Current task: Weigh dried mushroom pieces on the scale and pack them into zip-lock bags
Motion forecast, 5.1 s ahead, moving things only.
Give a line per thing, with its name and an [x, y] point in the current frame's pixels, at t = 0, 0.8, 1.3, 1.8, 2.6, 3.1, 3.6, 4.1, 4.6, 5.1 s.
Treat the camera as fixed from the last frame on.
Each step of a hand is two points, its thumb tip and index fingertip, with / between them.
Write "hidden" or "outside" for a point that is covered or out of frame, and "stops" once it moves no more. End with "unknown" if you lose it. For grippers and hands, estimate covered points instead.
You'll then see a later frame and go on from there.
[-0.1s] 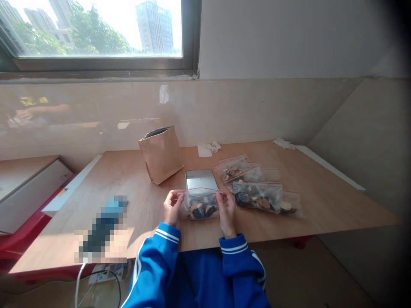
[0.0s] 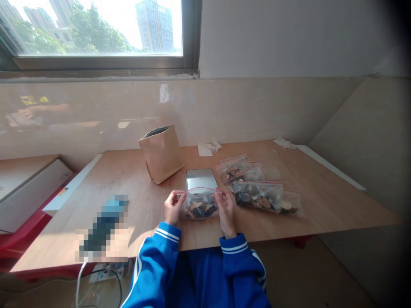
clear zip-lock bag with red seal: [200, 204] [200, 205] [199, 207] [199, 208] [199, 210] [199, 212] [199, 213] [197, 213] stops
left hand: [184, 195]/[184, 195] [184, 195]/[184, 195] [187, 199]/[187, 198] [190, 200]/[190, 200] [194, 201]/[193, 202] [195, 203]/[195, 203] [195, 203]/[194, 205] [196, 204]/[196, 204] [195, 204]/[195, 205] [192, 200]/[192, 202]
right hand: [216, 194]/[216, 191] [214, 193]/[211, 193] [211, 196]/[209, 196] [209, 199]/[206, 196] [206, 201]/[204, 197] [203, 204]/[202, 202] [203, 204]/[204, 206] [198, 203]/[196, 204] stops

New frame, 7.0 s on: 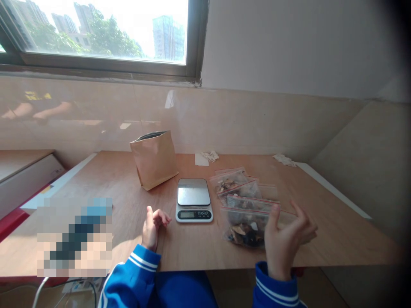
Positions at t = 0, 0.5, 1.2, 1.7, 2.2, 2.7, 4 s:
clear zip-lock bag with red seal: [247, 228] [242, 207] [240, 203] [240, 203] [243, 204] [244, 207] [172, 223]
left hand: [150, 207]/[163, 225] [155, 207]/[168, 219] [148, 184]/[146, 178] unknown
right hand: [269, 207]/[288, 202] [238, 206]/[238, 194] [239, 203]/[239, 190] [239, 204]/[238, 191] [240, 203]/[247, 194] [244, 207]/[242, 205] [178, 223]/[178, 233]

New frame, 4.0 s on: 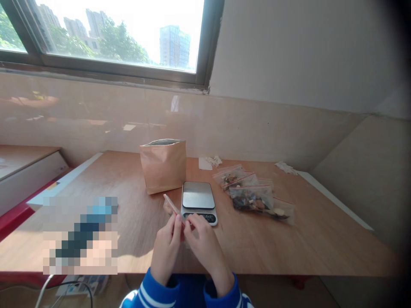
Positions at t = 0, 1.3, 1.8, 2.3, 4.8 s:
clear zip-lock bag with red seal: [180, 222] [177, 230] [174, 212] [172, 199] [171, 192]
left hand: [183, 219]/[186, 228] [175, 213]/[189, 212] unknown
right hand: [186, 223]/[186, 233] [199, 217]/[204, 231] [224, 210]/[217, 226] [166, 211]/[166, 188] [174, 185]/[170, 178]

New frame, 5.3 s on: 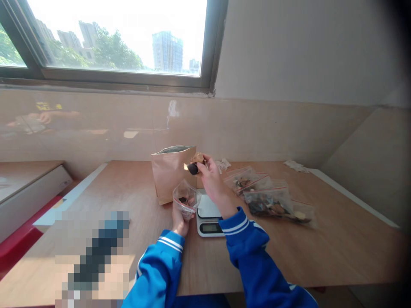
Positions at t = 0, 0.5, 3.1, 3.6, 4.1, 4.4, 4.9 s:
clear zip-lock bag with red seal: [185, 200] [185, 199] [192, 206] [199, 207] [193, 203] [188, 201] [189, 202]
handful of dried mushroom pieces: [196, 163] [185, 137] hidden hidden hidden hidden hidden
handful of dried mushroom pieces: [184, 200] [184, 200] hidden hidden [197, 207] [200, 185] [177, 145]
left hand: [179, 198]/[188, 195] [180, 197]/[189, 197] [187, 198]/[188, 194] [188, 195]/[198, 193] [183, 198]/[185, 192] [180, 192]/[190, 188] [179, 195]/[189, 191]
right hand: [197, 162]/[199, 156] [187, 137]/[183, 132] [194, 223]/[187, 217] [195, 217]/[191, 217] [191, 214]/[185, 215] [195, 189]/[192, 182] [177, 145]/[172, 141]

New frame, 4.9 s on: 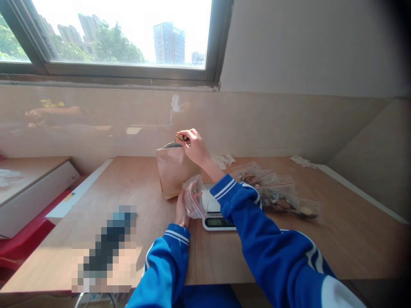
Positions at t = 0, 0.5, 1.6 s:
left hand: [184, 190]/[194, 186] [184, 190]/[194, 186] [179, 191]/[182, 190]

